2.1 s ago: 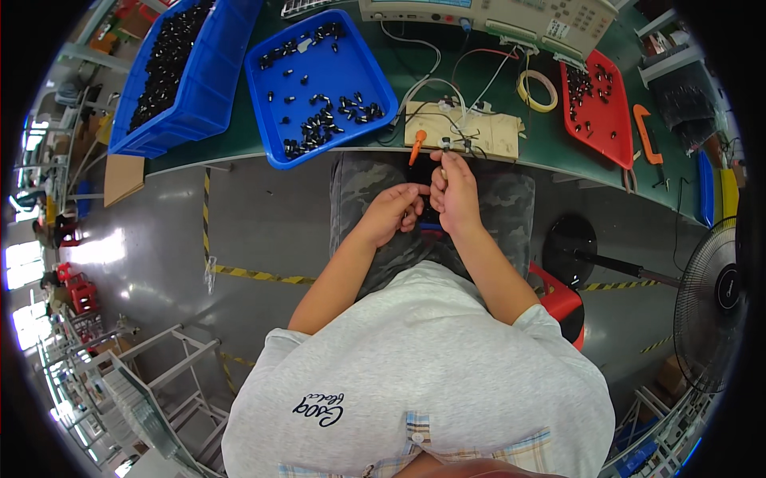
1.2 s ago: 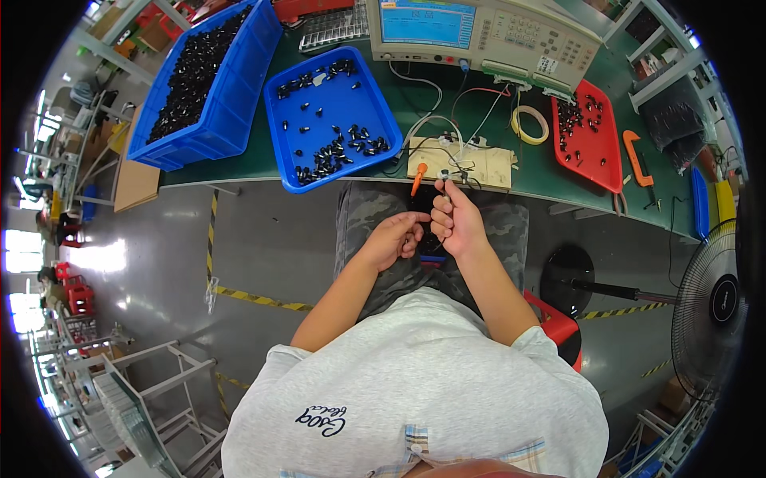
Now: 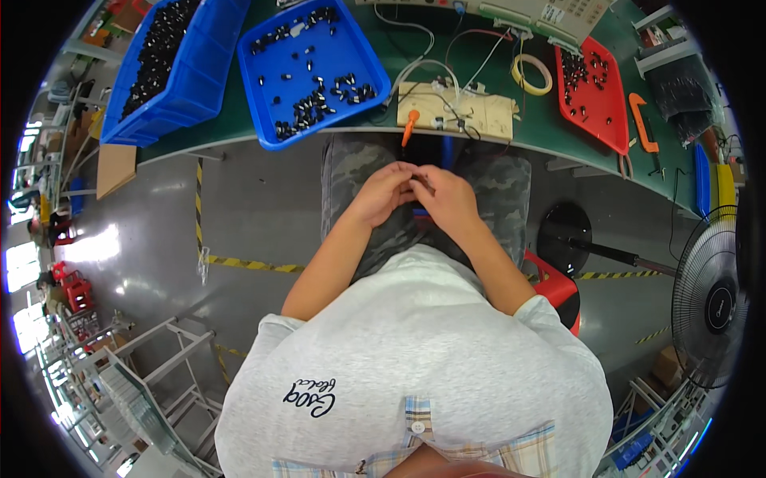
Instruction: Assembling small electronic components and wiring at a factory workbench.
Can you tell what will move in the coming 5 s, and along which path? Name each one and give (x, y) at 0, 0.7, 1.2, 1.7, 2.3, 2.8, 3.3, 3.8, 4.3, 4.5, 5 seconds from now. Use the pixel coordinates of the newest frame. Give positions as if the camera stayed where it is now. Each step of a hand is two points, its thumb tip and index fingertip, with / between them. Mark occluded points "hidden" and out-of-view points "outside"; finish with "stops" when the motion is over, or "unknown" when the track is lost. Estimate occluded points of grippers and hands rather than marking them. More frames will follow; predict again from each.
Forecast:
shallow blue plastic tray: (312, 72) (312, 72) (312, 72) (312, 72) (312, 72) (308, 64) (301, 62) (300, 61) (300, 62) (298, 57) (293, 56)
small black component: (415, 177) (417, 176) (429, 154) (440, 127) (437, 129) hidden hidden hidden hidden hidden hidden
left hand: (408, 171)/(416, 168) (408, 164)/(417, 172) (405, 161)/(418, 171) (400, 159)/(421, 169) (361, 136)/(348, 114) (335, 129)/(326, 98) (330, 128)/(328, 100) stops
right hand: (416, 185)/(417, 174) (424, 184)/(420, 156) (433, 157)/(423, 151) (444, 131)/(431, 133) (441, 132)/(430, 134) (434, 147)/(422, 147) (420, 159)/(416, 159) stops

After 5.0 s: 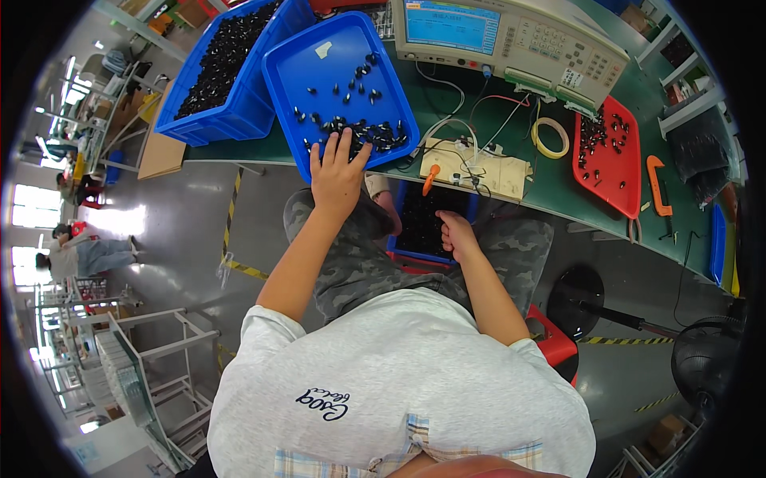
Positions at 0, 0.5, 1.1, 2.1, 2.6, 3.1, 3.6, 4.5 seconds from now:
shallow blue plastic tray: (340, 97) (340, 100) (347, 113) stops
handful of small black components: hidden hidden (346, 131) (312, 122) (310, 122) (317, 126) (318, 132) (400, 238)
left hand: (361, 165)/(366, 145) (364, 164)/(364, 142) (382, 144)/(358, 114) (308, 93)/(316, 105) (304, 97)/(310, 103) (315, 95)/(316, 106) (328, 100)/(335, 97) (401, 194)/(418, 209)
right hand: (441, 213)/(437, 213) (441, 214)/(436, 215) (438, 214)/(434, 214) (439, 215)/(435, 216) (439, 215)/(435, 216) (439, 215)/(435, 216) (438, 214)/(435, 216) (426, 235)/(426, 202)

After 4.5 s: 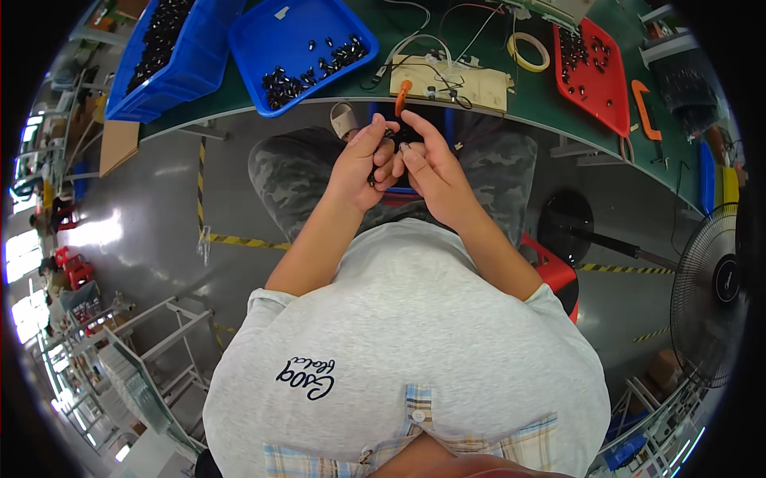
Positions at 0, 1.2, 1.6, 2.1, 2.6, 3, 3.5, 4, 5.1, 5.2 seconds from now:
handful of small black components: (378, 164) (373, 203) (385, 198) (377, 194) (356, 176) (367, 164) (368, 171) (375, 174) (366, 167) (367, 168)
small black component: (399, 139) (432, 101) (436, 107) (433, 108) (435, 117) hidden hidden hidden hidden hidden
small black component: hidden hidden hidden hidden hidden (381, 145) (385, 155) (398, 147) (434, 104) (433, 103)
left hand: (373, 115)/(394, 130) (378, 181)/(381, 182) (392, 173)/(404, 177) (391, 170)/(408, 167) (364, 143)/(374, 144) (373, 140)/(380, 139) (378, 144)/(384, 142) (392, 150)/(395, 151) (379, 144)/(391, 134) (378, 144)/(387, 135)
right hand: (408, 154)/(403, 121) (434, 106)/(423, 104) (439, 111)/(428, 108) (440, 112)/(428, 111) (436, 122)/(427, 121) (411, 154)/(402, 136) (396, 159)/(387, 137) (398, 158)/(389, 142) (440, 108)/(425, 109) (439, 110)/(424, 111)

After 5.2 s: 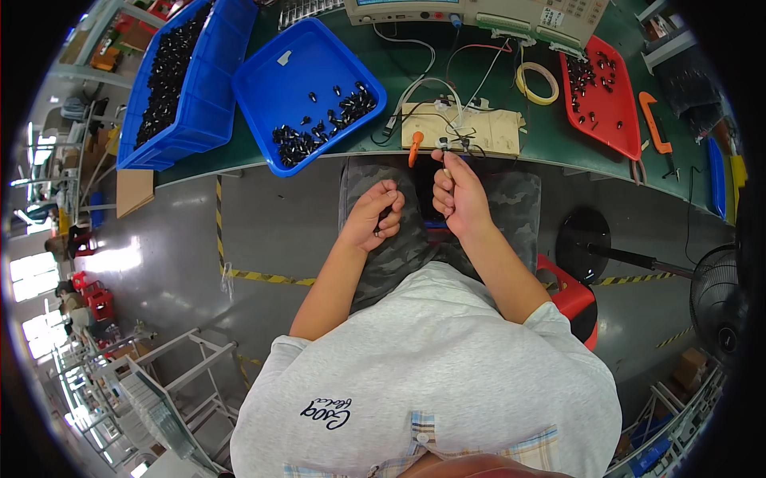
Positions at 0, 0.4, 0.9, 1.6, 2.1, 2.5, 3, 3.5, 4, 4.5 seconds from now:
small black component: hidden (401, 194) (405, 203) (407, 203) (411, 193) (444, 150) (444, 151) hidden hidden hidden
left hand: (392, 193)/(401, 182) (394, 191)/(403, 187) (397, 191)/(404, 196) (400, 193)/(407, 195) (400, 193)/(411, 197) (394, 193)/(402, 182) (385, 182)/(394, 199) (394, 188)/(397, 191) (402, 187)/(410, 192) (409, 192)/(424, 183)
right hand: (451, 155)/(436, 158) (438, 190)/(433, 176) (414, 205)/(407, 176) (418, 211)/(408, 182) (413, 200)/(405, 184) (446, 155)/(434, 157) (450, 156)/(437, 156) (455, 153)/(442, 157) (455, 163)/(446, 161) (416, 203)/(413, 197)

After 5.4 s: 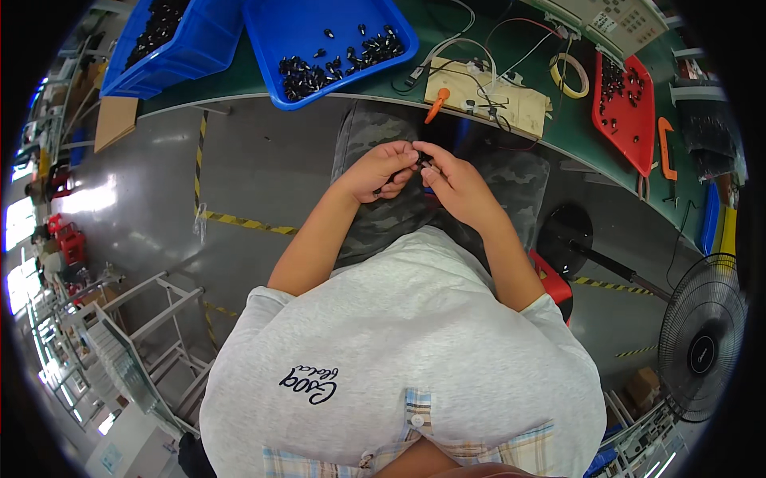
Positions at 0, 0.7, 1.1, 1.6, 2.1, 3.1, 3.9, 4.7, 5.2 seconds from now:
handful of small black components: (388, 182) (398, 181) (387, 181) (385, 180) (387, 177) (398, 176) (398, 185) (407, 177) (415, 183)
small black component: (424, 161) (424, 154) (464, 116) (457, 114) (462, 114) hidden hidden hidden hidden
small black component: hidden hidden hidden hidden hidden (427, 158) (432, 167) (469, 116) (475, 122)
left hand: (413, 151)/(410, 163) (418, 152)/(415, 169) (407, 143)/(419, 162) (404, 147)/(415, 163) (406, 142)/(419, 158) (410, 140)/(413, 162) (421, 156)/(419, 166) (420, 145)/(433, 160) (430, 152)/(442, 166)
right hand: (428, 168)/(421, 147) (426, 157)/(414, 149) (465, 122)/(453, 123) (462, 123)/(448, 123) (467, 121)/(452, 124) (418, 165)/(421, 151) (438, 174)/(425, 146) (468, 124)/(456, 126) (480, 123)/(467, 126)

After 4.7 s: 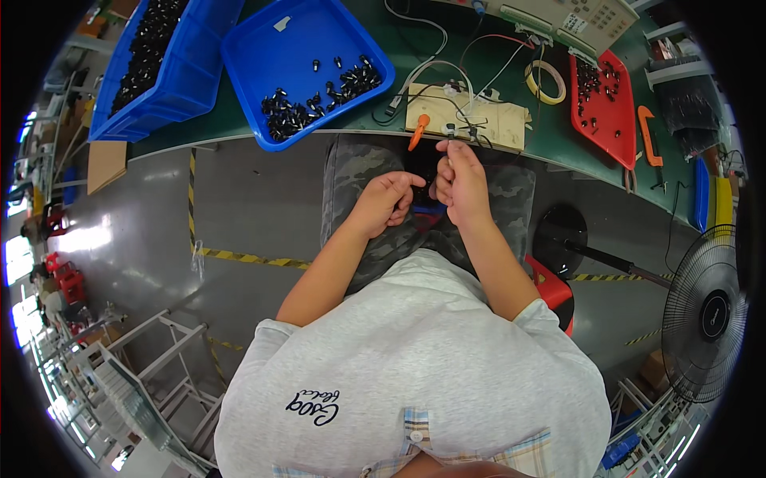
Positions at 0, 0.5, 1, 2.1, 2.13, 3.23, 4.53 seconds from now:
left hand: (405, 172)/(420, 186) (416, 178)/(429, 190) (415, 175)/(428, 187) (413, 169)/(421, 187) (415, 170)/(420, 188) (419, 180)/(419, 190) (417, 184)/(420, 186)
right hand: (450, 147)/(438, 150) (461, 144)/(449, 149) (459, 138)/(448, 140) (415, 190)/(413, 187) (417, 188)/(415, 185) (446, 187)/(428, 171) (431, 183)/(420, 172)

